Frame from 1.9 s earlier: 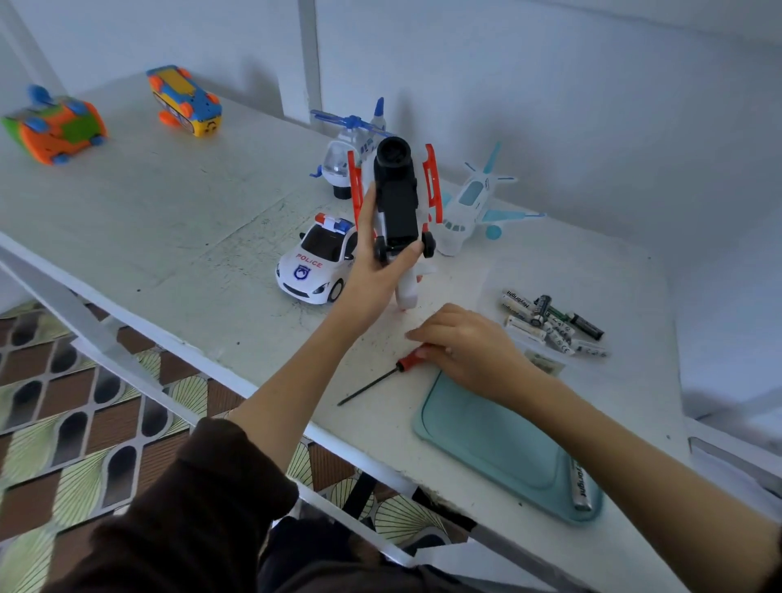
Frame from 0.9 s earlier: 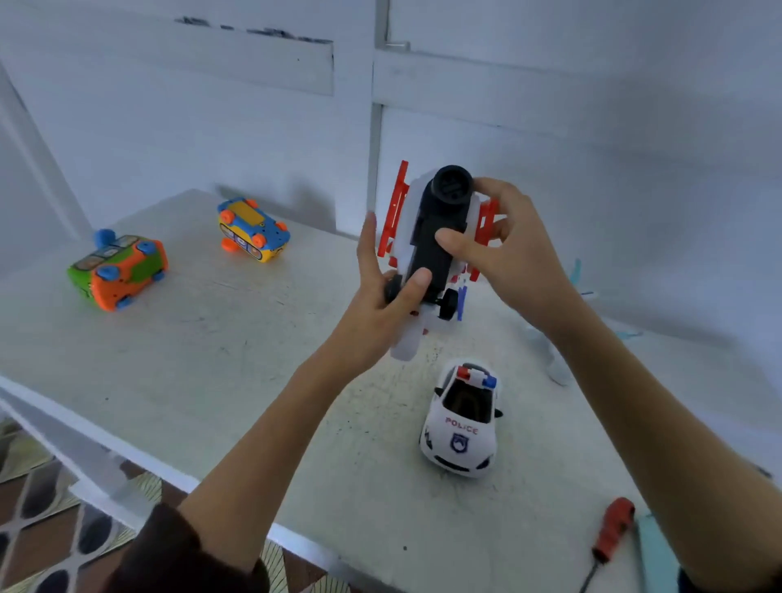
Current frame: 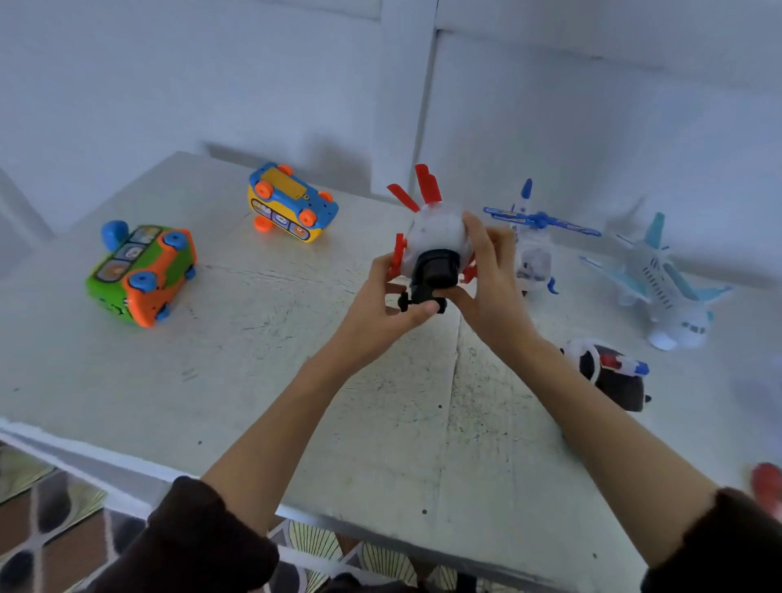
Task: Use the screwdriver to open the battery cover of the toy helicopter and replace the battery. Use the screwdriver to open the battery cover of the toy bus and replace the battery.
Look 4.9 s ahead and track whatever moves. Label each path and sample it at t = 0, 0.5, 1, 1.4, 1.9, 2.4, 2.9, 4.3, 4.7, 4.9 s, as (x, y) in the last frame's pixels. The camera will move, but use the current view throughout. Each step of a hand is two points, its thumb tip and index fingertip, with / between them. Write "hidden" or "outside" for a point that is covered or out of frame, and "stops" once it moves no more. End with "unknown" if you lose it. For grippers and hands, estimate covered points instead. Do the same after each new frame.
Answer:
red and white toy helicopter: (435, 247) (429, 285) (418, 309) (409, 334) (409, 343) (414, 332) stops
blue and yellow toy bus: (292, 202) (292, 202) (292, 202) (292, 202) (292, 202) (296, 203) (300, 212) outside (780, 406) (757, 412)
yellow battery cover: (285, 183) (285, 183) (285, 183) (285, 183) (285, 183) (286, 184) (290, 197) outside outside (777, 392)
left hand: (438, 295)/(408, 254) (415, 309)/(397, 272) (417, 348)/(406, 296) (402, 377)/(393, 316) (397, 401)/(385, 323) (302, 240)/(270, 180) (307, 235)/(268, 183) outside outside outside
right hand: (437, 278)/(466, 210) (437, 301)/(454, 270) (417, 349)/(435, 299) (406, 378)/(432, 327) (451, 337)/(451, 330) (324, 213)/(318, 172) (304, 190)/(298, 196) outside outside outside

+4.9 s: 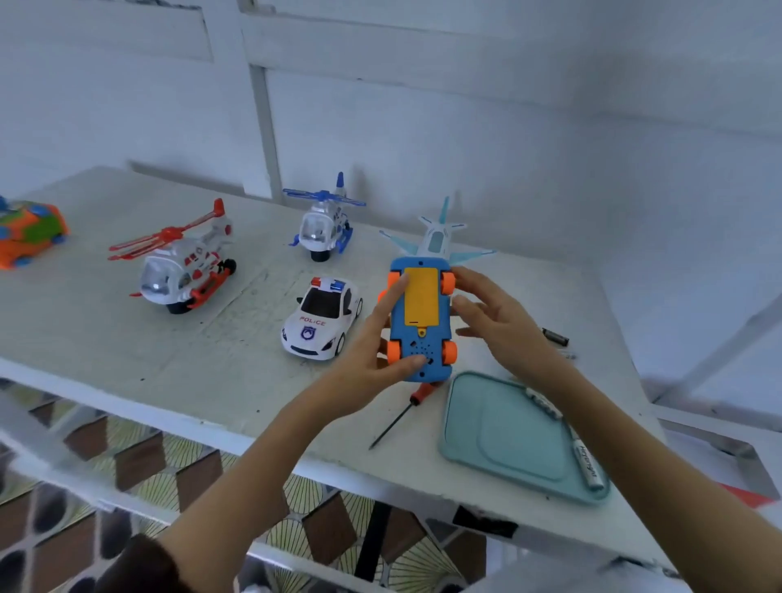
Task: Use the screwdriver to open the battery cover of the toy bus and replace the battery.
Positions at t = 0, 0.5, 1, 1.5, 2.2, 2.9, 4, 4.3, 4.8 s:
red-handled screwdriver: (413, 401) (414, 400) (436, 374) (475, 365) (461, 361) (466, 344) (475, 347) (477, 353) (477, 355)
blue and yellow toy bus: (420, 318) (397, 319) (400, 318) (403, 318) (401, 318) (410, 325) stops
yellow battery cover: (422, 297) (397, 301) (402, 303) (404, 303) (402, 303) (417, 313) stops
left hand: (428, 354)/(407, 275) (404, 350)/(388, 282) (416, 345)/(392, 279) (413, 349)/(387, 288) (415, 347)/(389, 287) (420, 356)/(405, 295) (416, 352)/(402, 298) stops
right hand: (448, 298)/(440, 274) (434, 395)/(422, 379) (438, 375)/(436, 369) (480, 371)/(491, 376) (469, 361)/(483, 370) (467, 349)/(463, 337) (479, 349)/(482, 328) (484, 337)/(485, 348) (478, 359)/(482, 345)

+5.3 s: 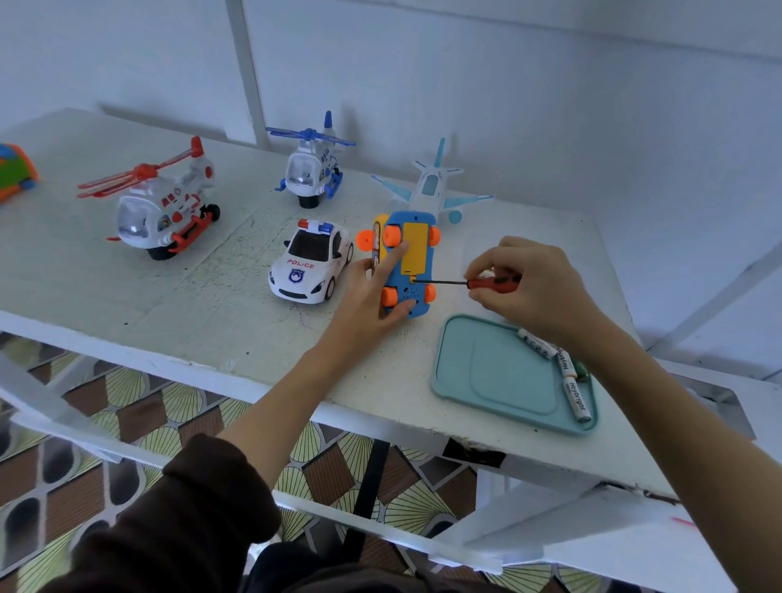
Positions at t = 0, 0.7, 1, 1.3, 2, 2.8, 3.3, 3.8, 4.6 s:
red-handled screwdriver: (470, 284) (476, 292) (474, 293) (473, 292) (471, 301) (454, 293) (444, 284) (448, 285) (470, 273)
blue and yellow toy bus: (406, 262) (406, 261) (407, 262) (406, 262) (403, 259) (397, 248) (395, 244) (395, 248) (412, 262)
yellow battery cover: (414, 248) (414, 248) (414, 248) (413, 248) (411, 245) (395, 230) (391, 224) (388, 225) (413, 237)
left hand: (409, 297)/(400, 239) (408, 296)/(399, 241) (409, 297)/(402, 242) (410, 298)/(400, 241) (411, 295)/(397, 236) (407, 273)/(383, 224) (407, 262)/(379, 220) (404, 259)/(373, 219) (415, 277)/(400, 224)
right hand: (471, 288)/(467, 276) (472, 292)/(489, 278) (471, 291)/(486, 287) (469, 284)/(496, 296) (468, 305)/(486, 298) (449, 294)/(451, 289) (444, 293)/(443, 291) (449, 291)/(445, 291) (448, 270)/(426, 231)

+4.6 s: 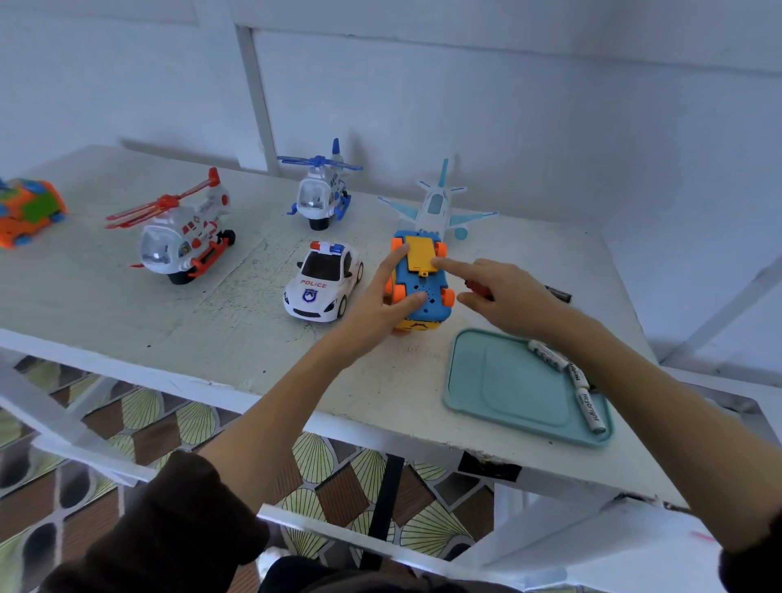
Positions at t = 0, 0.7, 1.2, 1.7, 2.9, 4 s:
red-handled screwdriver: (477, 287) (503, 315) (467, 354) (514, 285) (593, 225) (592, 251)
blue and yellow toy bus: (420, 279) (405, 257) (417, 250) (437, 249) (519, 211) (544, 210)
yellow battery cover: (420, 254) (451, 287) (417, 344) (410, 348) stops
white AA battery: hidden (410, 239) (426, 233) (448, 234) (535, 200) hidden
green AA battery: hidden (400, 241) (415, 234) (436, 235) (522, 199) (555, 196)
left hand: (424, 293)/(407, 243) (409, 274)/(395, 223) (419, 273)/(411, 218) (431, 276)/(436, 217) (506, 241)/(536, 183) (522, 234)/(558, 187)
right hand: (455, 285)/(433, 249) (493, 314)/(461, 284) (460, 354)/(421, 336) (512, 297)/(506, 291) (590, 229)/(591, 222) (589, 250)/(591, 245)

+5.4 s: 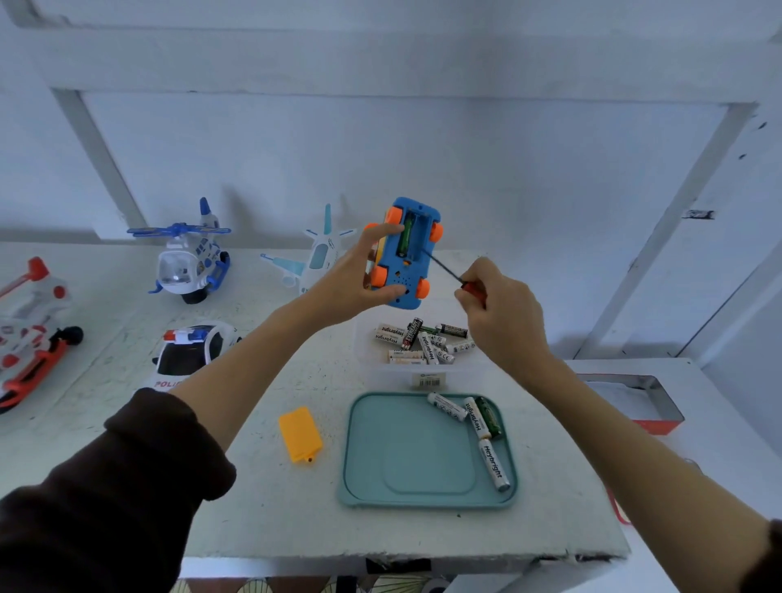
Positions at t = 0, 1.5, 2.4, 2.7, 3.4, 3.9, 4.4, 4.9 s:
red-handled screwdriver: (464, 284) (468, 294) (276, 400) (273, 402) hidden hidden hidden (228, 444)
blue and yellow toy bus: (404, 252) (379, 248) (216, 306) (234, 308) (388, 307) (387, 307) (389, 309) (391, 313)
white AA battery: (447, 406) (447, 406) hidden hidden (448, 409) (437, 380) (433, 291) (410, 274)
left hand: (403, 283)/(401, 230) (374, 280)/(379, 228) (227, 343)/(188, 288) (251, 341)/(212, 291) (395, 344)/(372, 289) (392, 342)/(370, 288) (394, 345)/(374, 288) (399, 347)/(379, 292)
right hand: (461, 285)/(464, 281) (466, 301)/(463, 295) (297, 386)/(284, 388) (302, 379)/(284, 371) (455, 425)/(445, 393) (447, 391)/(427, 378) (420, 298)/(421, 280) (406, 277)/(410, 262)

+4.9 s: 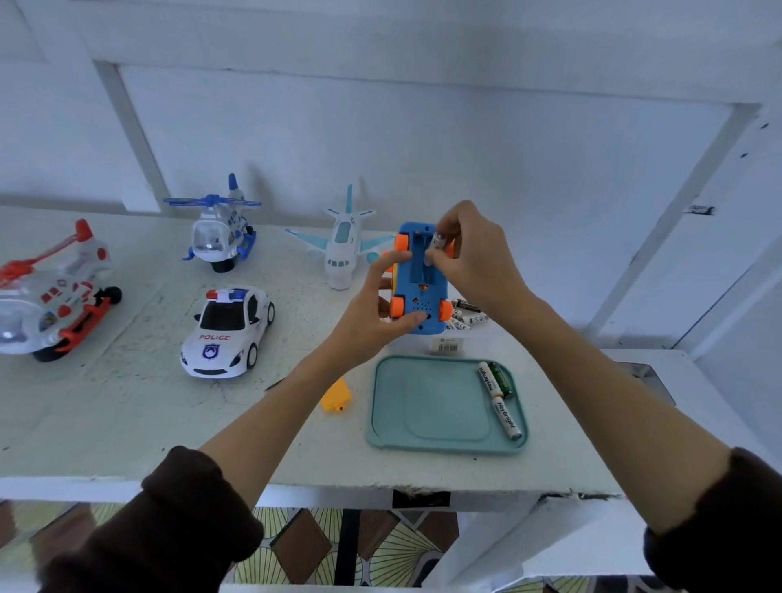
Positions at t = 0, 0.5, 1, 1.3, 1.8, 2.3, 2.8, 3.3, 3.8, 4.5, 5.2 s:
blue and yellow toy bus: (420, 278) (420, 277) (420, 277) (419, 275) (421, 277) (422, 278) (420, 277) (421, 277) (421, 276) (408, 266) (276, 292)
white AA battery: (439, 243) (431, 258) (427, 258) (427, 256) (428, 259) (430, 260) (429, 249) (431, 248) (430, 250) (415, 237) (279, 270)
white AA battery: (506, 418) (506, 418) (506, 418) (506, 418) (505, 417) (483, 282) (433, 261) (421, 257) (417, 255) (403, 244) (260, 274)
left hand: (425, 309)/(411, 257) (426, 309)/(412, 256) (424, 308)/(410, 256) (419, 305)/(405, 254) (421, 308)/(407, 257) (425, 310)/(410, 258) (424, 309)/(411, 254) (426, 310)/(411, 254) (423, 310)/(410, 253) (414, 302)/(396, 243) (290, 329)/(256, 276)
right hand: (434, 246)/(440, 232) (430, 248)/(436, 244) (431, 282)/(435, 282) (494, 392)/(473, 366) (500, 441)/(488, 402) (466, 305)/(490, 269) (434, 259)/(431, 249) (421, 275)/(434, 275) (420, 270)/(424, 267) (410, 257)/(412, 262) (325, 388)/(329, 368)

